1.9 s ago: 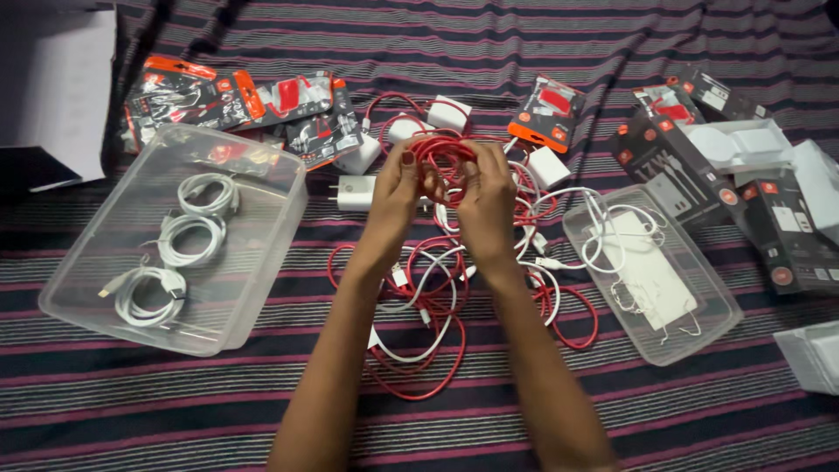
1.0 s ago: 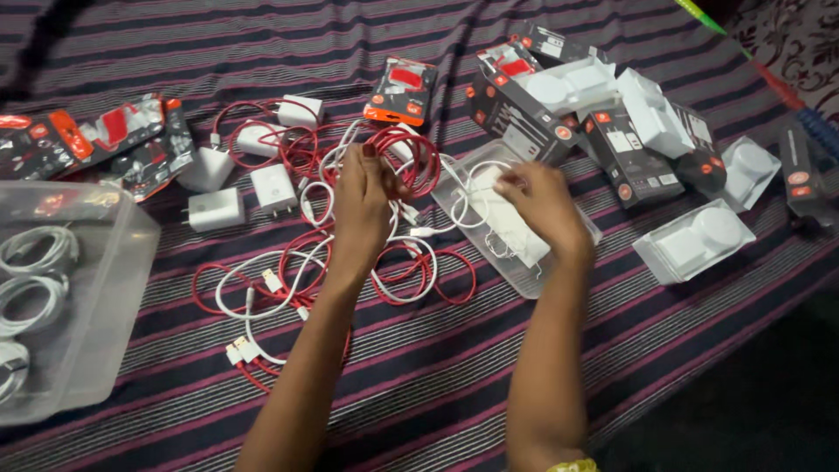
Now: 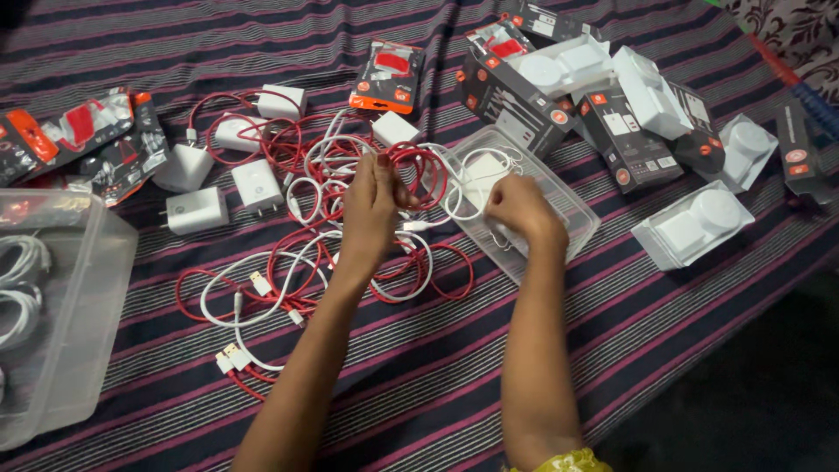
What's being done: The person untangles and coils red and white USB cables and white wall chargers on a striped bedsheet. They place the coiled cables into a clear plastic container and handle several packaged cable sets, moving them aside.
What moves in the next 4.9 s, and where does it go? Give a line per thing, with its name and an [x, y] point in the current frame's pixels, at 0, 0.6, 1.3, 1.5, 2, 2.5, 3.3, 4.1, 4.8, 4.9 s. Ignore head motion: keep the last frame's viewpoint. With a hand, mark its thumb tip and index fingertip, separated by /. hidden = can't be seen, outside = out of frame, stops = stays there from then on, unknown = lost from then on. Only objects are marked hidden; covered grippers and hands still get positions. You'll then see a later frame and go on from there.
coiled red USB cable: [413, 177] [404, 175] [317, 168] [280, 183] [299, 194] [273, 194] [287, 201] [306, 210] [310, 208] [318, 209]
white twist tie: [488, 218] [493, 140] [336, 178] [316, 192] [322, 202] [260, 204] [281, 200] [302, 195] stops
left hand: [383, 157]/[395, 181] [372, 150]/[388, 169] [296, 175]/[301, 158] [256, 187]/[276, 182] [265, 185]/[274, 183] [237, 182]/[256, 188] [274, 187]/[276, 194] [302, 203]/[305, 194] [287, 205]/[286, 188] [289, 205]/[289, 189]
right hand: [489, 211]/[495, 207] [483, 135]/[482, 133] [318, 180]/[330, 168] [297, 190]/[303, 185] [304, 195]/[317, 201] [266, 203]/[272, 186] [291, 204]/[286, 192] [302, 193]/[309, 182] [320, 181]/[320, 174] [316, 181]/[318, 167]

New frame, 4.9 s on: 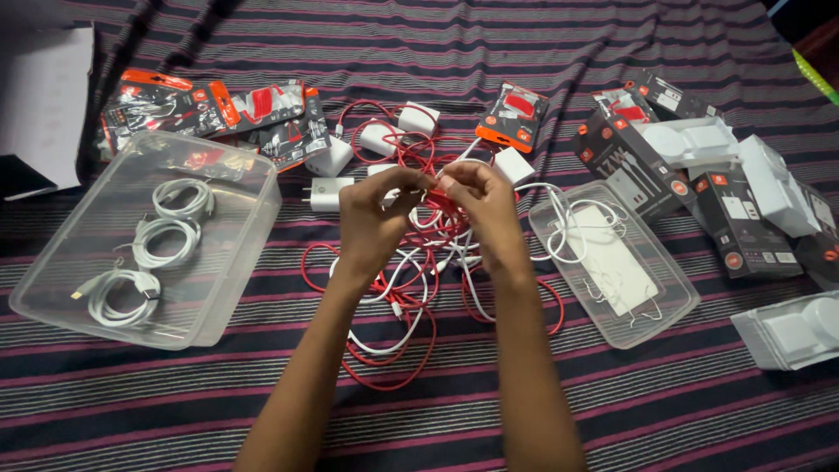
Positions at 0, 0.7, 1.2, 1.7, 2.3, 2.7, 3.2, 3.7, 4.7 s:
coiled red USB cable: [439, 201] [447, 189] [451, 185] [450, 188] [416, 187] [430, 191] [420, 187] [414, 189] [415, 166]
white twist tie: [427, 185] [420, 172] [418, 173] [418, 176] [390, 164] [404, 166] [393, 168] [391, 166] [385, 173]
left hand: [418, 191]/[424, 177] [419, 181]/[418, 165] [411, 177]/[411, 171] [414, 179]/[410, 177] [382, 163]/[382, 164] [395, 162]/[400, 157] [386, 166]/[387, 168] [384, 168]/[389, 165] [375, 167]/[380, 165]
right hand: [444, 176]/[445, 164] [447, 181]/[444, 150] [456, 173]/[458, 147] [456, 184]/[455, 155] [438, 211]/[403, 196] [432, 178]/[419, 169] [425, 214]/[404, 191] [423, 189]/[423, 160] [425, 192]/[405, 191]

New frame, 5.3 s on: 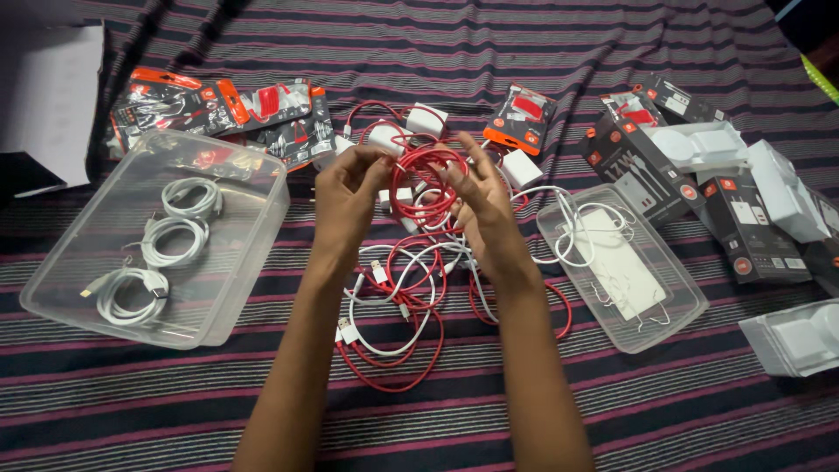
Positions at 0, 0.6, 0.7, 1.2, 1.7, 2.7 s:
coiled red USB cable: [427, 182] [450, 195] [449, 196] [449, 196] [463, 193] [426, 175]
white twist tie: [397, 164] [422, 169] [420, 175] [412, 193] [427, 181] [400, 175]
left hand: [387, 159]/[394, 154] [409, 172]/[414, 162] [411, 174]/[413, 165] [408, 180]/[410, 191] [422, 183]/[428, 165] [397, 172]/[394, 176]
right hand: [451, 173]/[458, 136] [462, 183]/[459, 166] [460, 187]/[457, 167] [455, 202]/[447, 185] [467, 178]/[473, 156] [423, 184]/[437, 170]

